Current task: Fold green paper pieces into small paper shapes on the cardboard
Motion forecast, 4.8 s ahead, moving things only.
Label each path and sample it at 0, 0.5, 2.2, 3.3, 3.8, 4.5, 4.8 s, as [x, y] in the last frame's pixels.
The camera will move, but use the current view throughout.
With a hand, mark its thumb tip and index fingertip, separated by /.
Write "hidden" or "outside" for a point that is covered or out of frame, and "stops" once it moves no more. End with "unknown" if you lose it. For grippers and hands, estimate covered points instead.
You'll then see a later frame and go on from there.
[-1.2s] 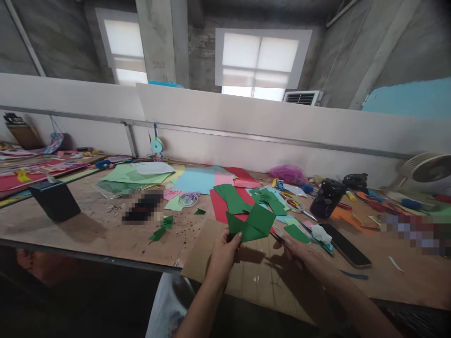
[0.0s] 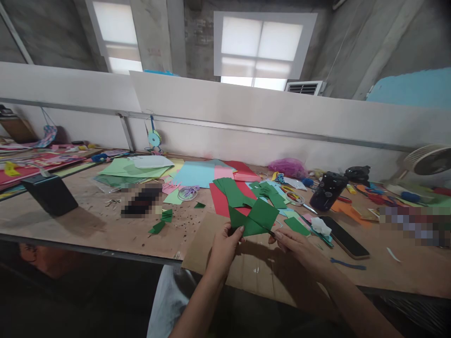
pink craft knife: [273, 234] [273, 233] [271, 232] [269, 232] [273, 217] [269, 217] [278, 221]
green paper offcut: hidden hidden [268, 216] [267, 217] [262, 199] stops
left hand: [245, 226]/[243, 228] [247, 227]/[245, 228] [251, 231]/[251, 227] [252, 232]/[253, 231] [246, 226]/[245, 227] [242, 226]/[245, 219] [241, 230]/[250, 219]
right hand: [276, 231]/[272, 245] [275, 231]/[272, 244] [268, 229]/[275, 246] [265, 228]/[266, 239] [275, 215]/[272, 214] [262, 223]/[256, 212] [259, 239]/[249, 231]

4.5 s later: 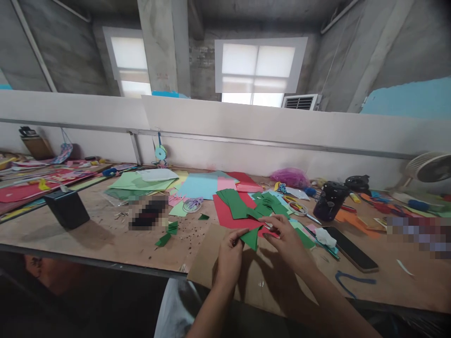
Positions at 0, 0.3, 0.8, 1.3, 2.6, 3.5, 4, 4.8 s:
folded green paper: [251, 238] [257, 240] [260, 240] [256, 232] [264, 235] stops
pink craft knife: [272, 228] [284, 230] stops
left hand: [245, 237]/[249, 230] [245, 242]/[253, 230] [253, 238]/[251, 243] [257, 239]/[253, 243] [261, 247]/[259, 254] stops
right hand: [265, 234]/[259, 222] [262, 250]/[253, 242] [270, 251]/[262, 249] [265, 244]/[266, 244] [267, 237]/[267, 239] [270, 235]/[269, 240] [270, 236]/[270, 242] [262, 243]/[260, 245]

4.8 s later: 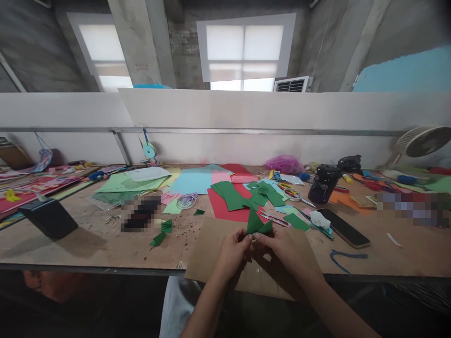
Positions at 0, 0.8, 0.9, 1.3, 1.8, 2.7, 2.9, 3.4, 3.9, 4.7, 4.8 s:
folded green paper: [257, 224] [254, 226] [257, 229] [262, 229] [263, 227] [266, 238] stops
right hand: [256, 233]/[255, 235] [274, 218]/[272, 219] [267, 225]/[264, 217] [263, 232]/[266, 235] [263, 232]/[262, 231] [267, 235]/[265, 232] [268, 235]/[267, 233] [268, 236]/[266, 235] [267, 235]/[263, 228] [265, 232]/[263, 223] [266, 231]/[264, 222]

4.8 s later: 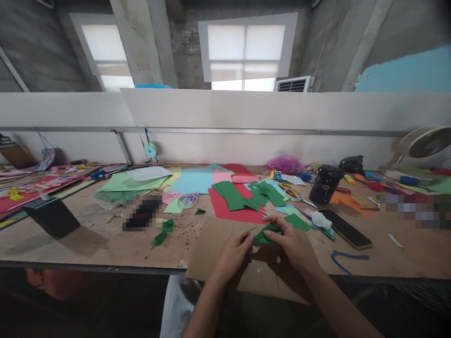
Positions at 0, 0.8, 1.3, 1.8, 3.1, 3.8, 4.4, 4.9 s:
folded green paper: [266, 236] [266, 234] [265, 235] [264, 227] [259, 228] [262, 227] [256, 234] [255, 236]
pink craft knife: [265, 215] [265, 215] [265, 215] [265, 215] [265, 215] [265, 215] [265, 215] [274, 219]
left hand: [254, 235]/[254, 248] [256, 237]/[254, 247] [258, 240]/[255, 247] [255, 235]/[253, 243] [252, 233]/[250, 242] [253, 233]/[253, 242] [256, 234]/[257, 239] [254, 235]/[253, 241]
right hand: [267, 231]/[265, 222] [268, 229]/[266, 217] [265, 232]/[263, 217] [255, 231]/[254, 238] [258, 225]/[258, 226] [259, 223]/[261, 227] [257, 228]/[261, 235] [278, 220]/[275, 219]

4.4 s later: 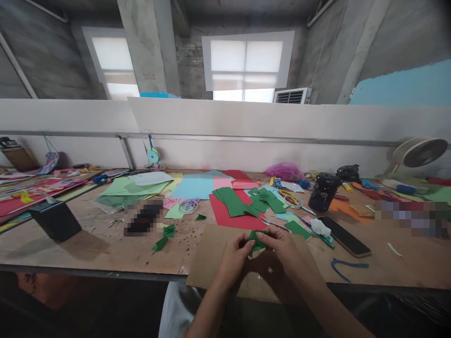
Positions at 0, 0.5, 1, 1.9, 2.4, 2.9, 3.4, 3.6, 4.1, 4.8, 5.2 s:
pink craft knife: [276, 225] [274, 225] [272, 222] [276, 237] [273, 240] [272, 241] [272, 240] [272, 240] [275, 234] hidden hidden
left hand: [257, 240]/[258, 245] [255, 241]/[254, 247] [255, 241]/[253, 248] [257, 244]/[254, 250] [258, 245]/[257, 251] [258, 245]/[257, 252] [257, 246]/[256, 252] [257, 246]/[258, 251] [259, 245]/[256, 251] [253, 237]/[253, 243] [250, 235]/[250, 241]
right hand: [259, 233]/[262, 241] [279, 226]/[276, 226] [281, 223]/[278, 225] [279, 233]/[275, 247] [275, 237]/[274, 253] [274, 238]/[274, 253] [275, 239]/[276, 253] [275, 240]/[277, 254] [275, 233]/[273, 244] [252, 232]/[252, 236] [260, 225]/[261, 230]

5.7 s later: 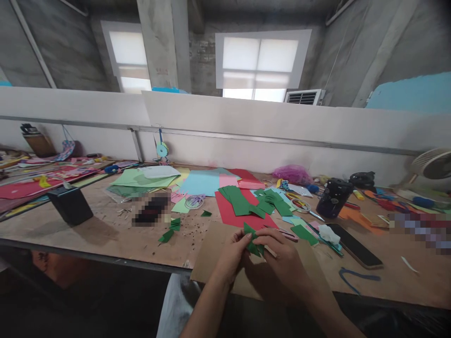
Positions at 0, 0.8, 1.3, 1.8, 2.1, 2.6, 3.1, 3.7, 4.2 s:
left hand: [254, 233]/[256, 235] [258, 238]/[255, 237] [263, 241]/[261, 240] [261, 238]/[262, 238] [261, 238]/[262, 240] [262, 240]/[263, 242] [263, 241]/[262, 234] [267, 245]/[264, 244] [262, 241]/[261, 238]
right hand: [266, 247]/[253, 244] [263, 248]/[259, 248] [264, 243]/[264, 247] [264, 246]/[263, 240] [264, 244]/[266, 247] [264, 246]/[266, 252] [266, 242]/[271, 252] [265, 242]/[270, 249] [270, 248]/[264, 244]

